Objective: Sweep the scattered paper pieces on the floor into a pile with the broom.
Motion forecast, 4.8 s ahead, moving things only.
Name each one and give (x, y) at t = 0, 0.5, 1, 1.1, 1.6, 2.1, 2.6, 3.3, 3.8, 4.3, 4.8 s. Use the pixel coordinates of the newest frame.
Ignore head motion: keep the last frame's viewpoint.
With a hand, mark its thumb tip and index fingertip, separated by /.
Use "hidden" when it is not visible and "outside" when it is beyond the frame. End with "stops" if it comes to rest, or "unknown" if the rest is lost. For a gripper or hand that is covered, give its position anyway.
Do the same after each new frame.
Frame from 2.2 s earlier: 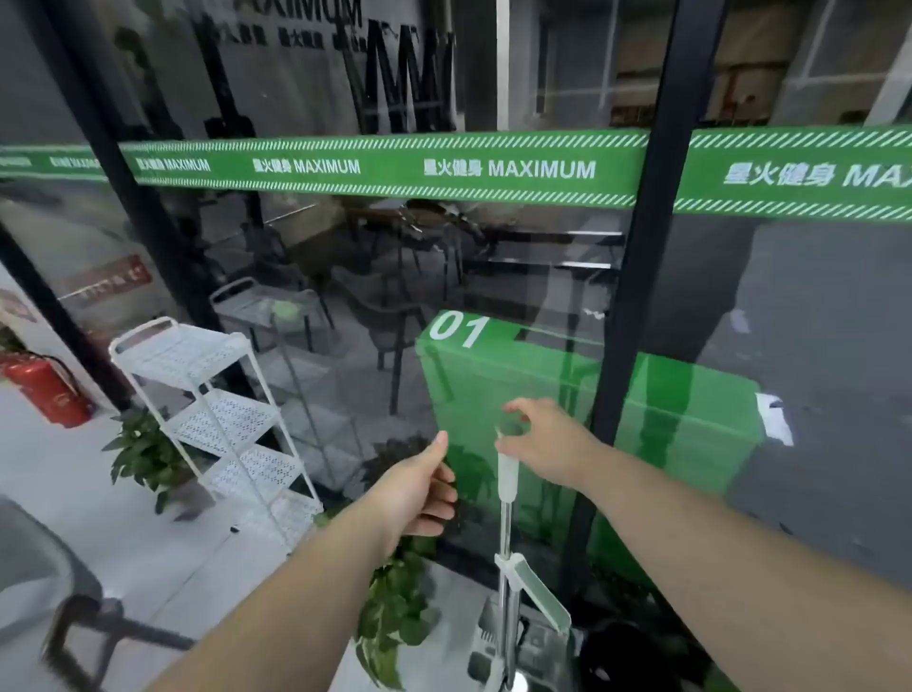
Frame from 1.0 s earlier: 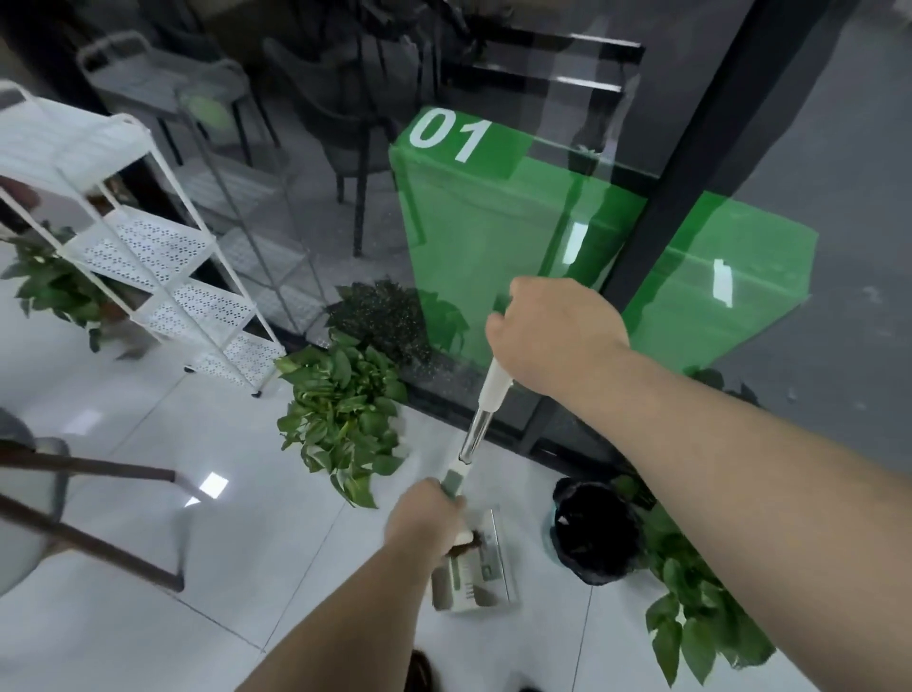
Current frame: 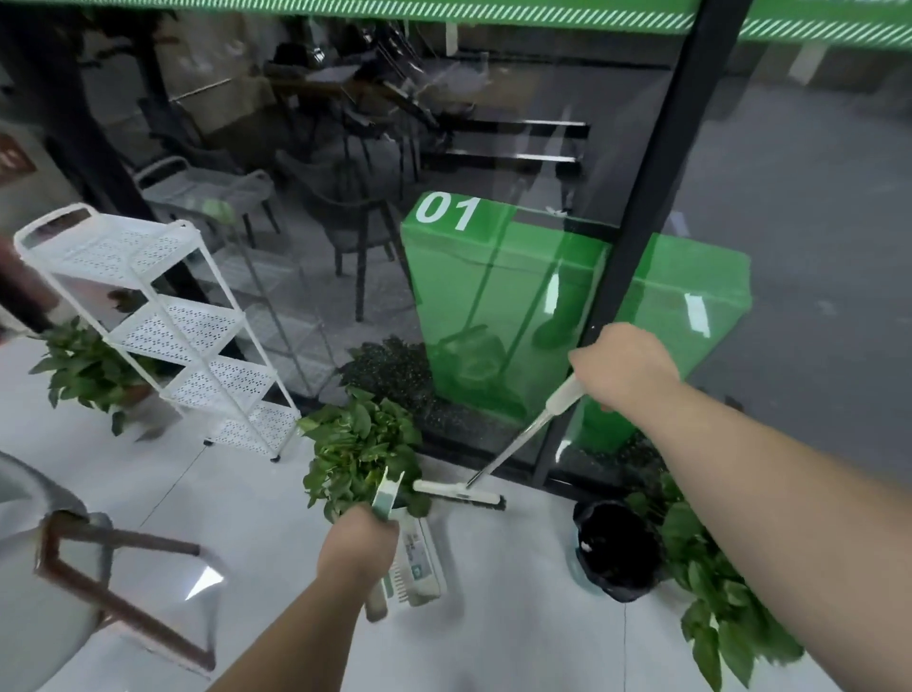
white and green broom: (516, 444) (545, 559) outside outside outside hidden outside outside outside hidden hidden
white long-handled dustpan: (408, 564) (485, 636) outside outside outside outside outside outside outside hidden outside
left hand: (384, 524)/(386, 534) (428, 552)/(426, 566) (556, 627)/(545, 640) (599, 668)/(585, 677) outside outside outside outside outside outside outside
right hand: (591, 361)/(593, 376) (653, 581)/(646, 586) outside outside unknown

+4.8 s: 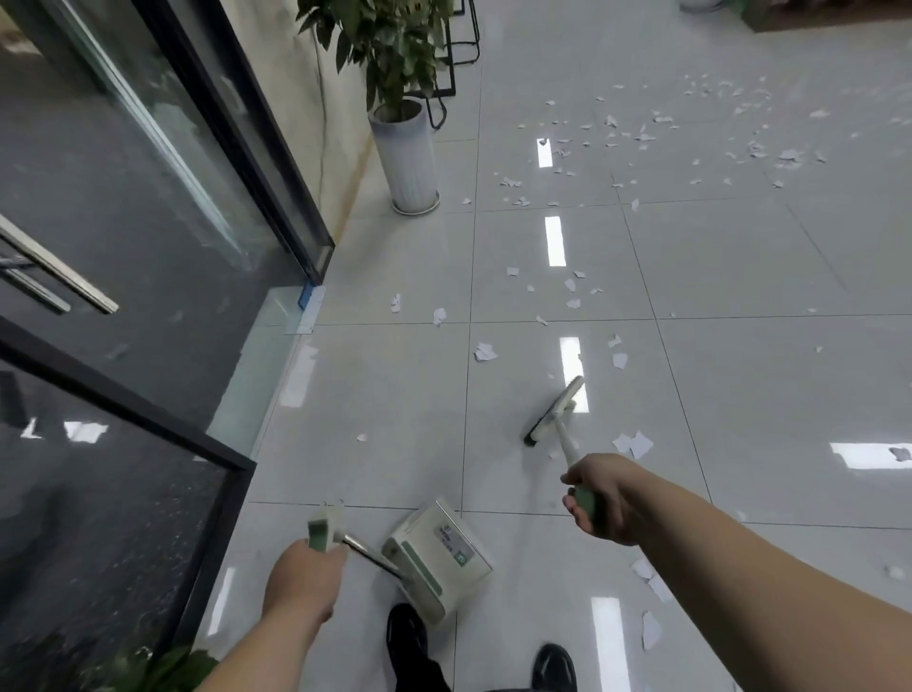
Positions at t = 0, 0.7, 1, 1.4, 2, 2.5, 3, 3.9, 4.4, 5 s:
white and green broom: (564, 434) (312, 433) (363, 420) (484, 428) (388, 391) (390, 325) (467, 277) (352, 206) (401, 213) (441, 198)
white long-handled dustpan: (433, 559) (279, 522) (248, 523) (261, 525) (332, 467) (333, 411) (366, 336) (345, 256) (327, 237) (381, 246)
white paper scraps: (573, 378) (573, 378) (436, 351) (461, 358) (443, 340) (443, 340) (470, 268) (469, 251) stops
left hand: (337, 549)/(337, 568) (209, 505)/(206, 522) (223, 481)/(222, 492) (242, 467)/(241, 478) (259, 446)/(259, 453) (280, 396)/(275, 401) (329, 315)/(328, 322) (295, 243)/(294, 241) (317, 220)/(316, 223) (333, 217)/(335, 220)
right hand: (563, 489)/(567, 490) (357, 460)/(358, 466) (407, 457)/(408, 471) (511, 466)/(514, 471) (427, 433)/(429, 443) (421, 355)/(426, 365) (483, 302)/(482, 306) (372, 224)/(372, 228) (417, 237)/(415, 241) (449, 220)/(449, 225)

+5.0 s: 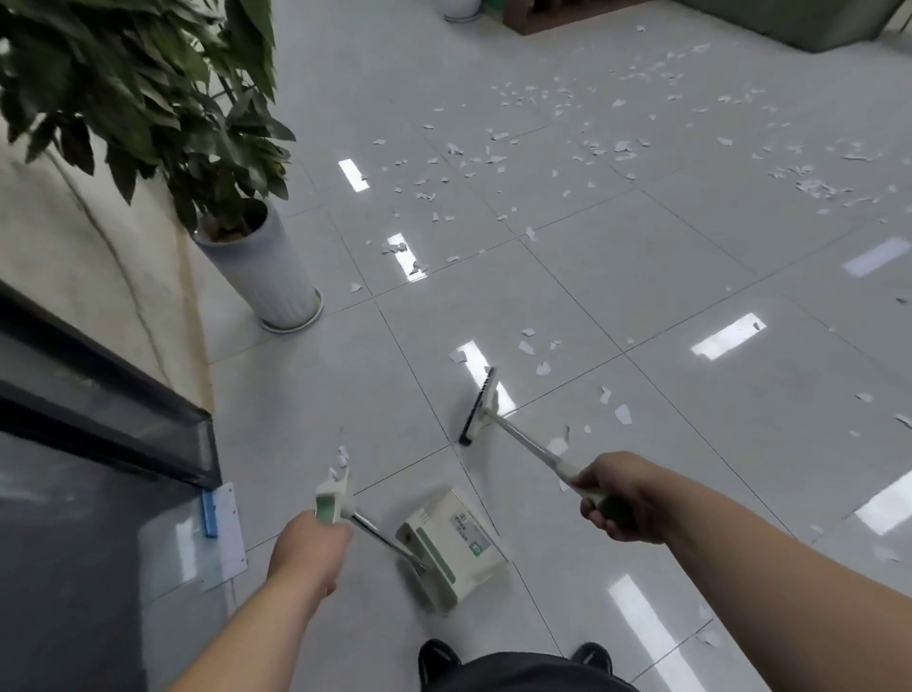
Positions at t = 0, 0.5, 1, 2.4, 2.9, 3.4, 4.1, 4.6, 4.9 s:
white and green broom: (527, 442) (331, 479) (402, 483) (652, 601) (841, 545) outside outside (826, 658) (764, 528)
white long-handled dustpan: (445, 546) (337, 604) (307, 625) outside (632, 685) (680, 612) (632, 617) (608, 583) (608, 568)
white paper scraps: (561, 439) (561, 439) (561, 439) (644, 511) (795, 539) (828, 513) (773, 510) (773, 510) (750, 454)
left hand: (333, 536)/(337, 538) (215, 652)/(218, 640) (240, 637)/(250, 635) outside (525, 670)/(531, 670) (596, 546)/(597, 548) (600, 533)/(601, 534) (566, 515)/(567, 517) (550, 506)/(552, 508)
right hand: (578, 488)/(582, 495) (390, 502)/(398, 507) (458, 504)/(463, 520) (768, 629)/(773, 638) outside outside outside outside (773, 595)/(773, 592)

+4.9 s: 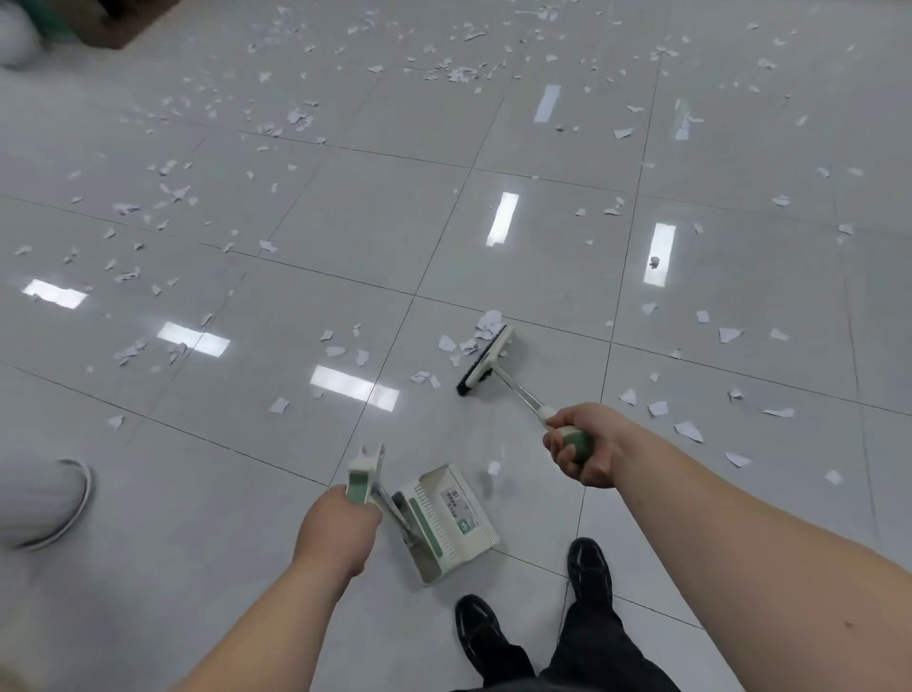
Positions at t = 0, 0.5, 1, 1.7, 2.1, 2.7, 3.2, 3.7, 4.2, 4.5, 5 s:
white and green broom: (517, 390) (603, 441) (478, 548) (341, 485) (280, 547) (412, 333) (484, 215) (530, 246) (351, 304) (238, 321) (162, 307)
white long-handled dustpan: (439, 521) (444, 535) (389, 599) (304, 651) (303, 658) (360, 474) (410, 356) (390, 357) (260, 394) (174, 415) (103, 459)
white paper scraps: (473, 342) (467, 338) (467, 338) (467, 338) (467, 338) (467, 338) (467, 338) (467, 338) (262, 271) (160, 307) (127, 315)
left hand: (359, 517)/(361, 517) (364, 520)/(366, 520) (303, 590)/(306, 590) (226, 674)/(235, 666) outside (281, 496)/(285, 494) (323, 373)/(327, 373) (305, 364)/(310, 365) (182, 415)/(185, 414) (117, 440)/(117, 438) (45, 495)/(52, 493)
right hand: (548, 435)/(551, 430) (651, 502)/(654, 496) (514, 590)/(522, 588) (411, 536)/(414, 533) (371, 551)/(366, 550) (472, 331)/(469, 337) (559, 242)/(544, 244) (581, 276)/(580, 277) (383, 328)/(384, 325) (265, 334)/(266, 329) (175, 308)/(182, 310)

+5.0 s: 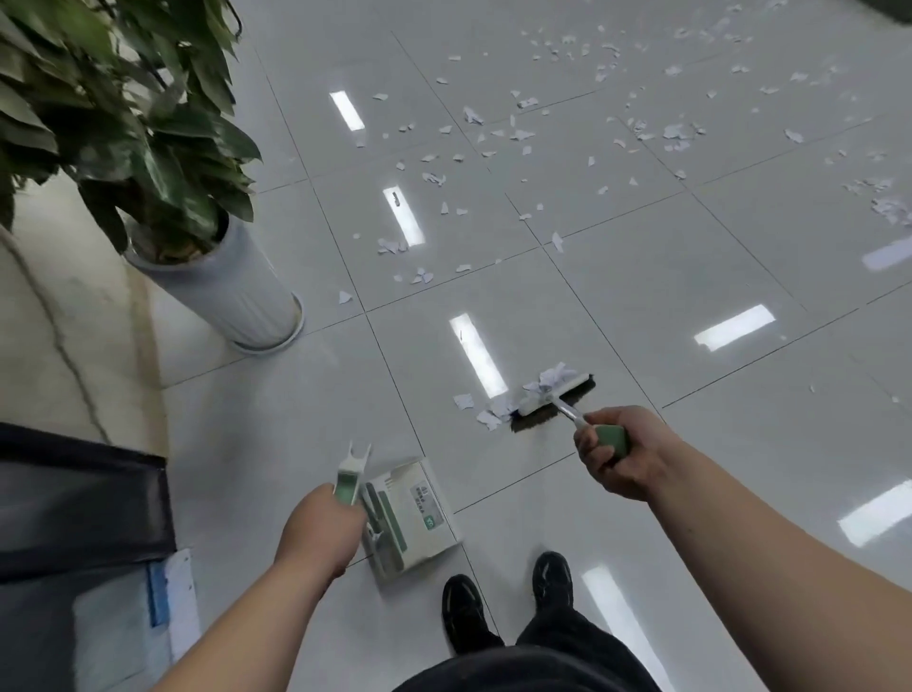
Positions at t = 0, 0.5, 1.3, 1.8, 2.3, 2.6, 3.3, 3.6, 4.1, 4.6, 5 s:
white and green broom: (564, 410) (533, 326) (466, 387) (479, 223) (515, 156) (454, 162) (418, 160) (471, 123) (497, 115) (593, 78) (633, 30)
white long-handled dustpan: (403, 517) (409, 495) (378, 492) (421, 373) (471, 280) (452, 245) (366, 232) (373, 215) (426, 185) (518, 156) (567, 125)
white paper scraps: (530, 394) (452, 249) (409, 230) (459, 166) (474, 93) (456, 104) (385, 102) (427, 94) (472, 69) (539, 61) (566, 31)
left hand: (343, 515)/(348, 518) (336, 496)/(343, 492) (315, 482)/(320, 484) (343, 393)/(350, 393) (380, 290)/(382, 295) (361, 261)/(366, 258) (318, 229)/(323, 233) (327, 212)/(331, 215) (372, 177)/(377, 176) (464, 140)/(466, 138) (495, 109)/(496, 101)
right hand: (580, 429)/(580, 429) (554, 367)/(557, 366) (481, 403)/(488, 399) (489, 245)/(491, 246) (548, 198)/(550, 194) (511, 193)/(511, 194) (478, 153)/(473, 164) (519, 121)/(516, 134) (571, 83)/(556, 100) (655, 55)/(644, 68) (692, 38)/(689, 46)

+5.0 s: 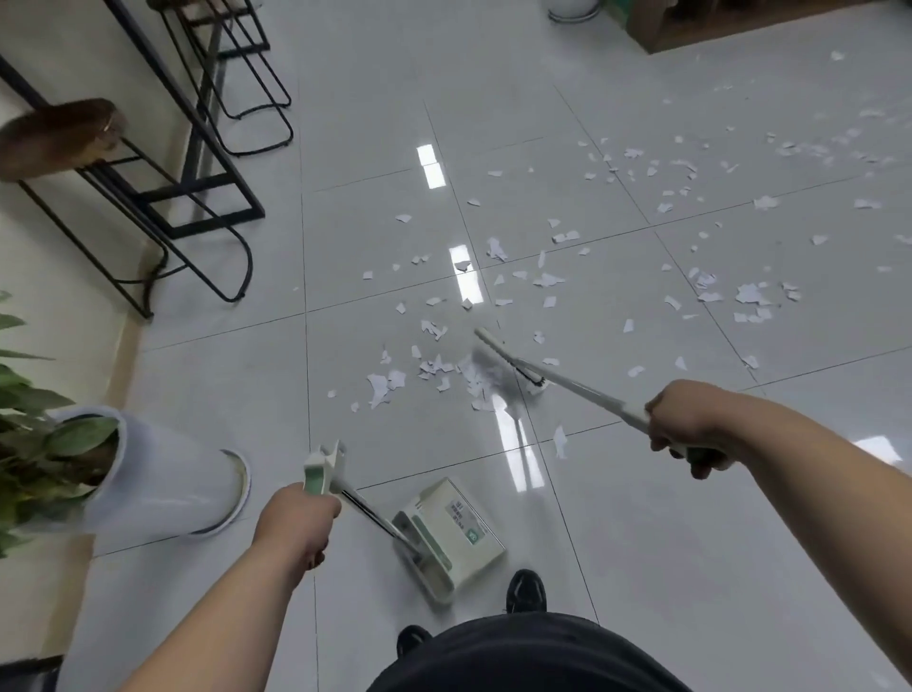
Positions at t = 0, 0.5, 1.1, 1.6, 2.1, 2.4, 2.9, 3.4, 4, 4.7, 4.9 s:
white and green broom: (577, 388) (653, 459) (461, 347) (397, 294) (253, 342) (254, 363) (411, 296) (497, 234) (516, 260) (507, 187) (473, 173)
white long-handled dustpan: (443, 537) (445, 482) (341, 424) (247, 416) (226, 442) (240, 450) (330, 401) (415, 343) (433, 349) (411, 273) (385, 264)
white paper scraps: (473, 374) (468, 373) (468, 373) (367, 289) (349, 287) (349, 287) (410, 264) (472, 218) (483, 210) (480, 162) (457, 145)
left hand: (321, 518)/(321, 510) (372, 454)/(375, 454) (273, 411)/(269, 407) (202, 408)/(203, 408) (169, 439)/(175, 439) (172, 451)/(180, 447) (270, 388)/(274, 388) (322, 347)/(328, 346) (351, 331)/(354, 329) (332, 275)/(334, 267) (314, 261)/(314, 255)
right hand: (668, 441)/(666, 446) (713, 507)/(717, 507) (485, 358)/(489, 358) (410, 328)/(411, 326) (304, 370)/(308, 372) (301, 368)/(311, 372) (473, 293)/(463, 299) (555, 233)/(540, 235) (583, 210)/(563, 221) (558, 186)/(562, 192) (525, 170)/(522, 180)

